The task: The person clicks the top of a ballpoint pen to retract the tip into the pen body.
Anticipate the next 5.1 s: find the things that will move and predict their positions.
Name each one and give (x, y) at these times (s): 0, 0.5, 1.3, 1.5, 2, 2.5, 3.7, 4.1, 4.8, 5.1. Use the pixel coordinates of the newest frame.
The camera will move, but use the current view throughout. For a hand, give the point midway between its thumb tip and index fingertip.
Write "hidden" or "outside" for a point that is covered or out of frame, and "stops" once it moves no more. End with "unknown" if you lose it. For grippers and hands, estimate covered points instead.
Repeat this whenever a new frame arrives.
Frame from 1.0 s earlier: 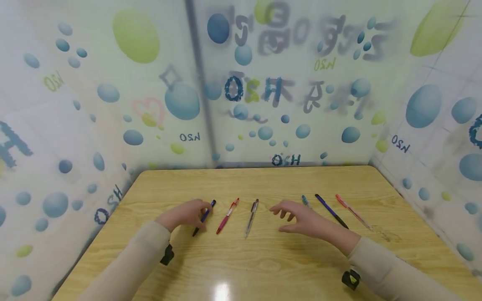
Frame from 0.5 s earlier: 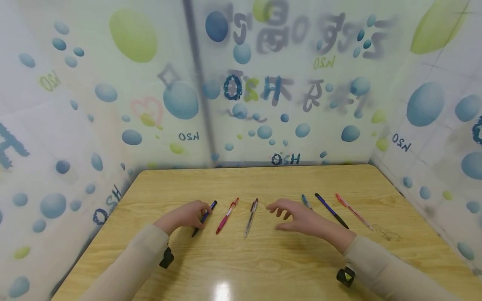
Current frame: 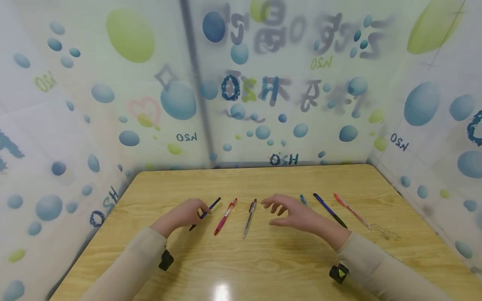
blue ballpoint pen with black ends: (205, 214) (218, 204) (237, 192) (245, 192) (255, 192) (259, 192) (261, 191) (262, 190) (261, 194) (253, 196)
left hand: (201, 218) (214, 209) (235, 200) (241, 199) (252, 200) (256, 203) (258, 203) (258, 203) (256, 207) (247, 209)
right hand: (261, 213) (257, 203) (258, 186) (257, 183) (257, 177) (257, 178) (258, 178) (259, 178) (260, 180) (261, 183)

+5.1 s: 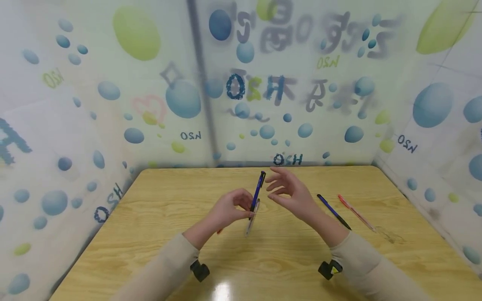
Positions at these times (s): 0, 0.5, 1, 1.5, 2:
blue ballpoint pen with black ends: (256, 196) (230, 194) (213, 202) (207, 211) (208, 214)
left hand: (250, 209) (223, 206) (204, 212) (198, 221) (198, 222)
right hand: (265, 183) (278, 203) (290, 214) (304, 220) (316, 222)

